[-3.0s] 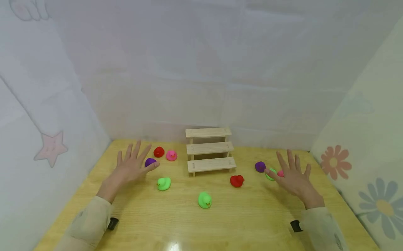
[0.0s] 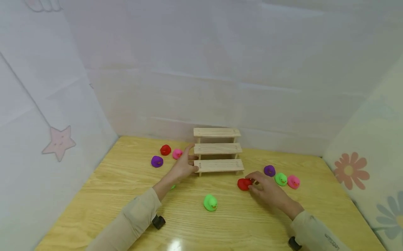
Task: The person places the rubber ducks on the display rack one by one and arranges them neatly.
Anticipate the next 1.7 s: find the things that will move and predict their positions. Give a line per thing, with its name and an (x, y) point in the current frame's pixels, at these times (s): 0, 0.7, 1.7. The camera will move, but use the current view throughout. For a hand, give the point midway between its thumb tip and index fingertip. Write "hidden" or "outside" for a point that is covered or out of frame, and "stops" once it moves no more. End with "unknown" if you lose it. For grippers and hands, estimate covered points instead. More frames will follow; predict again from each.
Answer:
red rubber duck: (244, 184) (240, 170) (211, 134)
right hand: (242, 183) (237, 171) (209, 135)

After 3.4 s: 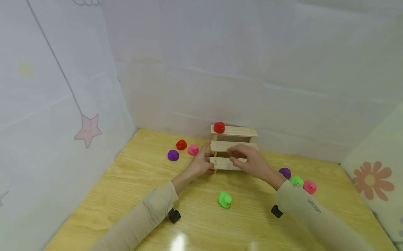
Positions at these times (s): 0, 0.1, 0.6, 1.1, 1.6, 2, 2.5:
green rubber duck: (225, 200) (225, 200) (225, 200) (225, 199) (226, 198) (233, 182) (243, 146)

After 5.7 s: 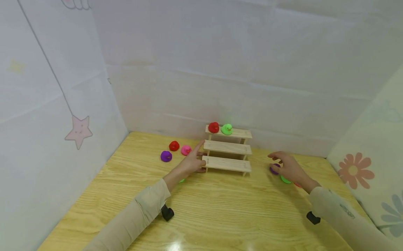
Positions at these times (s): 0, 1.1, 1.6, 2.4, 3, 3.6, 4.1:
purple rubber duck: (275, 169) (275, 168) (275, 168) (274, 167) (269, 158) (263, 143) (256, 133)
right hand: (264, 161) (270, 169) (271, 170) (269, 168) (265, 160) (259, 145) (252, 136)

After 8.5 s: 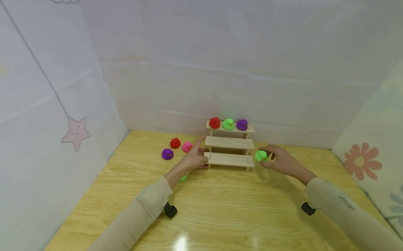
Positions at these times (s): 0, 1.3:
green rubber duck: (261, 155) (214, 140)
right hand: (254, 156) (208, 142)

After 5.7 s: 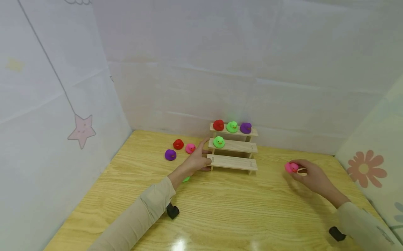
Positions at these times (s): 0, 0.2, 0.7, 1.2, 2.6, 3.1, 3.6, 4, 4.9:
pink rubber duck: (292, 167) (285, 162) (264, 148) (244, 144) (231, 143) stops
left hand: (204, 150) (204, 149) (204, 150) (205, 150) (205, 150) (204, 150) (204, 150) (204, 146) (192, 144)
right hand: (284, 168) (278, 163) (257, 150) (238, 145) (229, 143) (251, 145) stops

